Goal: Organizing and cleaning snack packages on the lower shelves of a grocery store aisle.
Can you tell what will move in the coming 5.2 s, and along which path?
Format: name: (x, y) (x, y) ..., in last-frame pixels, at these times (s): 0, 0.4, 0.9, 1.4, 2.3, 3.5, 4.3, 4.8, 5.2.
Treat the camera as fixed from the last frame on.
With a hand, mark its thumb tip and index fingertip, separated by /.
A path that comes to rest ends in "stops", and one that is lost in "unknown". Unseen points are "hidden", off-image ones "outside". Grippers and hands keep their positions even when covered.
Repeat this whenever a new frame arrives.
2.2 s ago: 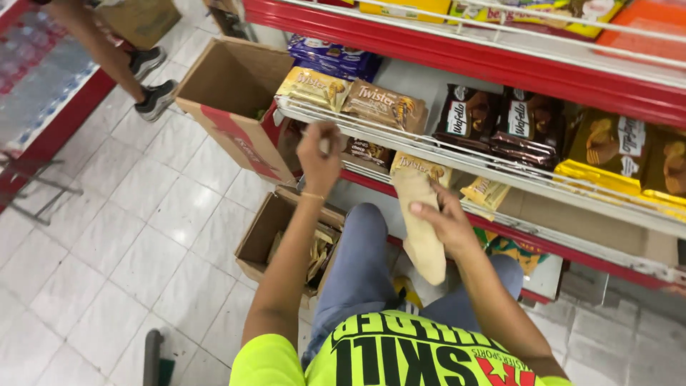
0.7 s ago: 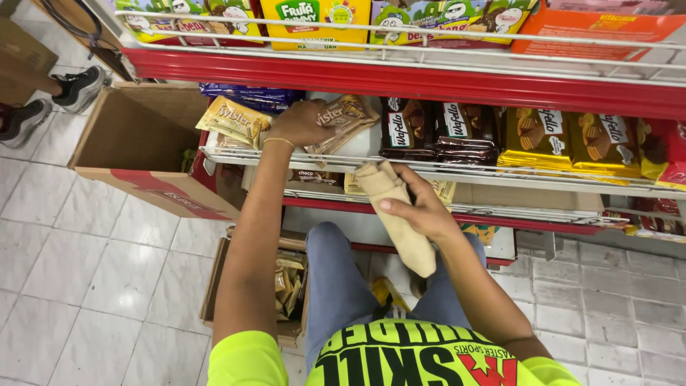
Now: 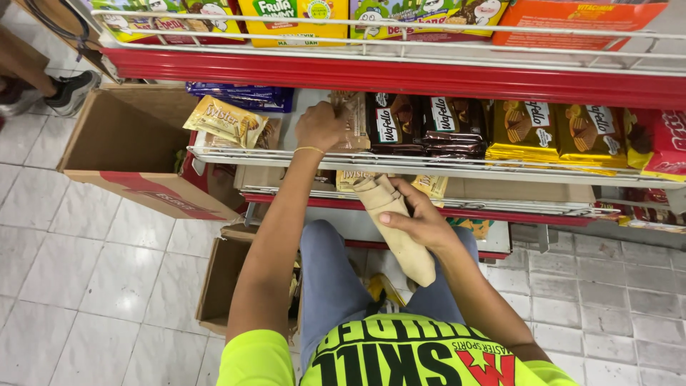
beige cleaning cloth: (396, 229) (399, 228) (392, 233) (370, 246) (377, 249) (398, 262) (370, 290) (387, 281) (387, 293)
light brown Twister Thins pack: (350, 119) (352, 118) (377, 131) stops
yellow Twister Thins pack stacked on a brown pack: (226, 121) (226, 121) (244, 117) (267, 119) (292, 106) (327, 111) (334, 135) stops
small open cardboard box of snacks: (251, 284) (251, 284) (251, 284) (251, 284) (251, 284) (251, 284) (278, 273) (284, 284) (254, 283)
left hand: (352, 107)/(331, 119) (339, 115)/(336, 115) (208, 101)/(188, 98) (248, 119)/(220, 99) (274, 106)/(257, 92) (326, 114)/(303, 109) (304, 313)/(298, 311) (332, 309)/(330, 307) (277, 310)/(273, 307)
right hand: (381, 217)/(379, 182) (386, 216)/(383, 185) (379, 222)/(373, 190) (351, 234)/(344, 202) (361, 231)/(354, 201) (384, 244)/(372, 215) (357, 273)/(345, 266) (372, 264)/(364, 254) (365, 286)/(361, 241)

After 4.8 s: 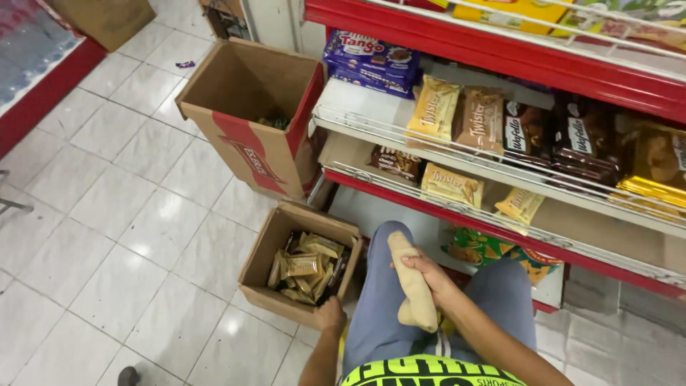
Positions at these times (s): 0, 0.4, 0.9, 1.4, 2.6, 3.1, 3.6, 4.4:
beige cleaning cloth: (413, 281) (412, 288) (408, 284) (372, 275) (364, 292) (377, 259) (445, 279) (547, 298)
small open cardboard box of snacks: (301, 265) (276, 252) (265, 249) (270, 248) (277, 268) (294, 247) stops
small yellow Twister Minis pack: hidden hidden hidden hidden (270, 281) (332, 252) (420, 255) (549, 238)
small yellow Twister Minis pack: (519, 206) (519, 206) (519, 206) (519, 206) (519, 206) (519, 206) (519, 206) (479, 207)
left hand: (338, 305)/(337, 303) (289, 283)/(286, 280) (276, 269)/(274, 266) (284, 282)/(281, 275) (286, 270)/(283, 260) (305, 231)/(327, 227) (423, 226)/(427, 222) (514, 206)/(508, 203)
right hand: (405, 258)/(398, 249) (395, 272)/(401, 233) (390, 272)/(389, 245) (354, 276)/(347, 246) (341, 326)/(321, 311) (356, 250)/(365, 222) (445, 251)/(443, 240) (561, 270)/(549, 257)

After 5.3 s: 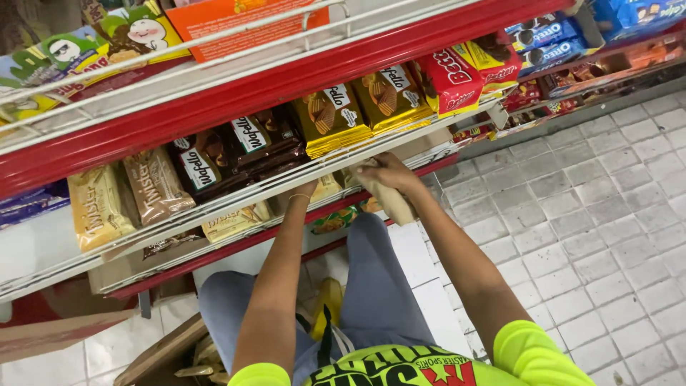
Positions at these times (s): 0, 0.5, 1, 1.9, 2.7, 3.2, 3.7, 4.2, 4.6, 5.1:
beige cleaning cloth: (386, 195) (389, 194) (399, 190) (403, 189) (401, 189) (405, 189) (368, 231) (341, 246) (317, 261) (382, 258)
small yellow Twister Minis pack: (352, 175) hidden hidden hidden hidden (380, 164) stops
small yellow Twister Minis pack: (325, 188) (346, 189) (359, 181) (364, 177) (365, 176) (357, 170) stops
small yellow Twister Minis pack: (236, 221) (236, 221) (236, 221) (236, 221) (236, 221) (236, 221) (246, 218) (243, 222) (294, 229) (321, 212)
left hand: (317, 166)/(312, 163) (343, 165)/(339, 156) (352, 162)/(346, 158) (352, 167)/(349, 166) (354, 165)/(350, 161) (353, 175)/(344, 173) (239, 214)/(215, 196) (247, 217)/(234, 201) (293, 238)/(291, 227) (323, 216)/(322, 211)
right hand: (360, 172)/(358, 160) (360, 173)/(361, 151) (376, 162)/(380, 145) (376, 166)/(379, 146) (378, 167)/(378, 151) (423, 158)/(408, 150) (382, 203)/(353, 207) (350, 226)/(344, 217) (305, 252)/(309, 233) (375, 241)/(366, 220)

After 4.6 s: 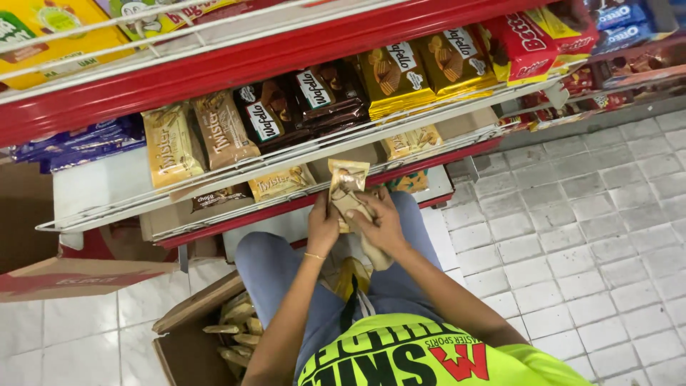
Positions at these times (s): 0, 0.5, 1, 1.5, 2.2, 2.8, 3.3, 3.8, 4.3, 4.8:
beige cleaning cloth: (362, 223) (424, 229) (460, 167) (459, 155) (453, 154) (447, 151) (461, 160) (429, 206) (391, 232) (370, 246)
small yellow Twister Minis pack: (347, 188) (370, 176) (403, 142) (419, 140) (416, 140) (407, 139) (405, 145) stops
small yellow Twister Minis pack: (281, 182) (281, 182) (281, 182) (281, 182) (281, 182) (281, 182) (281, 182) (292, 174) (318, 221) (342, 266)
left hand: (337, 202)/(334, 192) (367, 184)/(364, 180) (424, 138)/(416, 126) (412, 139)/(406, 125) (403, 147)/(402, 132) (414, 154)/(410, 129) (335, 160)/(331, 154) (289, 175)/(276, 153) (321, 204)/(319, 191) (330, 245)/(337, 235)
right hand: (351, 213)/(357, 196) (421, 210)/(410, 191) (456, 145)/(447, 144) (445, 132)/(440, 125) (436, 135)/(437, 120) (429, 133)/(425, 121) (453, 135)/(454, 117) (447, 189)/(423, 186) (389, 212)/(390, 197) (356, 240)/(355, 218)

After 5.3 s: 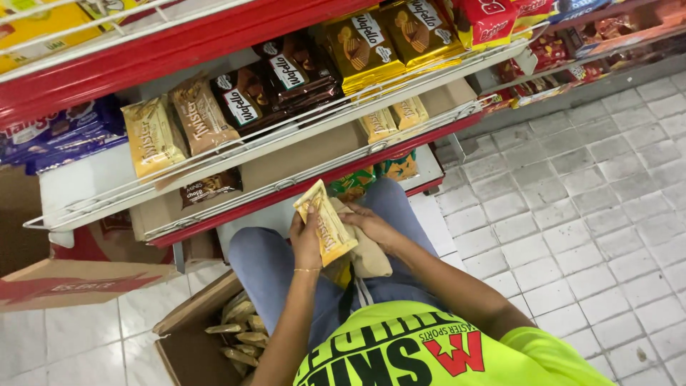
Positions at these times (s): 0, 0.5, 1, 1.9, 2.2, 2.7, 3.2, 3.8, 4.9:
beige cleaning cloth: (362, 244) (375, 254) (385, 229) (394, 213) (389, 210) (389, 205) (389, 203) (335, 213) (302, 212)
small yellow Twister Minis pack: (325, 222) (303, 197) (345, 212) (328, 157) (337, 155) (345, 146) (345, 117) stops
left hand: (313, 209)/(316, 202) (289, 183)/(285, 181) (328, 194)/(331, 190) (319, 146)/(318, 134) (327, 144)/(326, 140) (335, 138)/(334, 138) (333, 149)/(326, 146) (335, 208)/(323, 196) (307, 230)/(292, 207)
right hand: (342, 218)/(333, 209) (356, 243)/(343, 226) (368, 223)/(359, 202) (379, 199)/(376, 185) (374, 197)/(372, 182) (375, 191)/(373, 175) (377, 185)/(377, 174) (336, 197)/(330, 183) (309, 208)/(299, 165)

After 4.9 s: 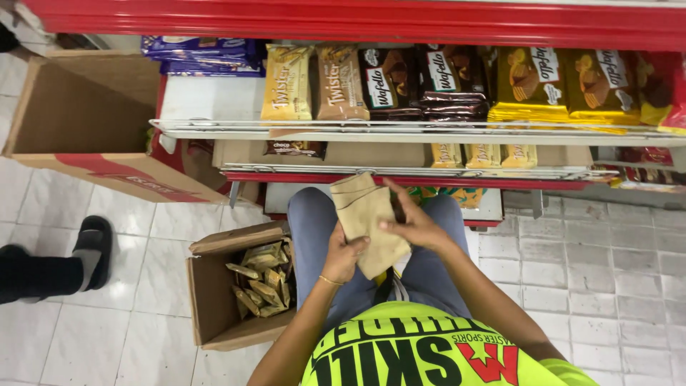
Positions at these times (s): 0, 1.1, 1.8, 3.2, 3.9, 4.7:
beige cleaning cloth: (370, 223) (343, 236) (361, 234) (372, 242) (388, 239) (400, 229)
left hand: (367, 241)/(361, 212) (326, 248)/(315, 231) (346, 252)/(332, 232) (295, 264)/(297, 269) (288, 252)/(291, 253) (289, 251)/(290, 253)
right hand: (381, 224)/(387, 179) (353, 264)/(343, 224) (363, 245)/(361, 222) (375, 241)/(368, 235) (391, 242)/(377, 244) (405, 227)/(391, 231)

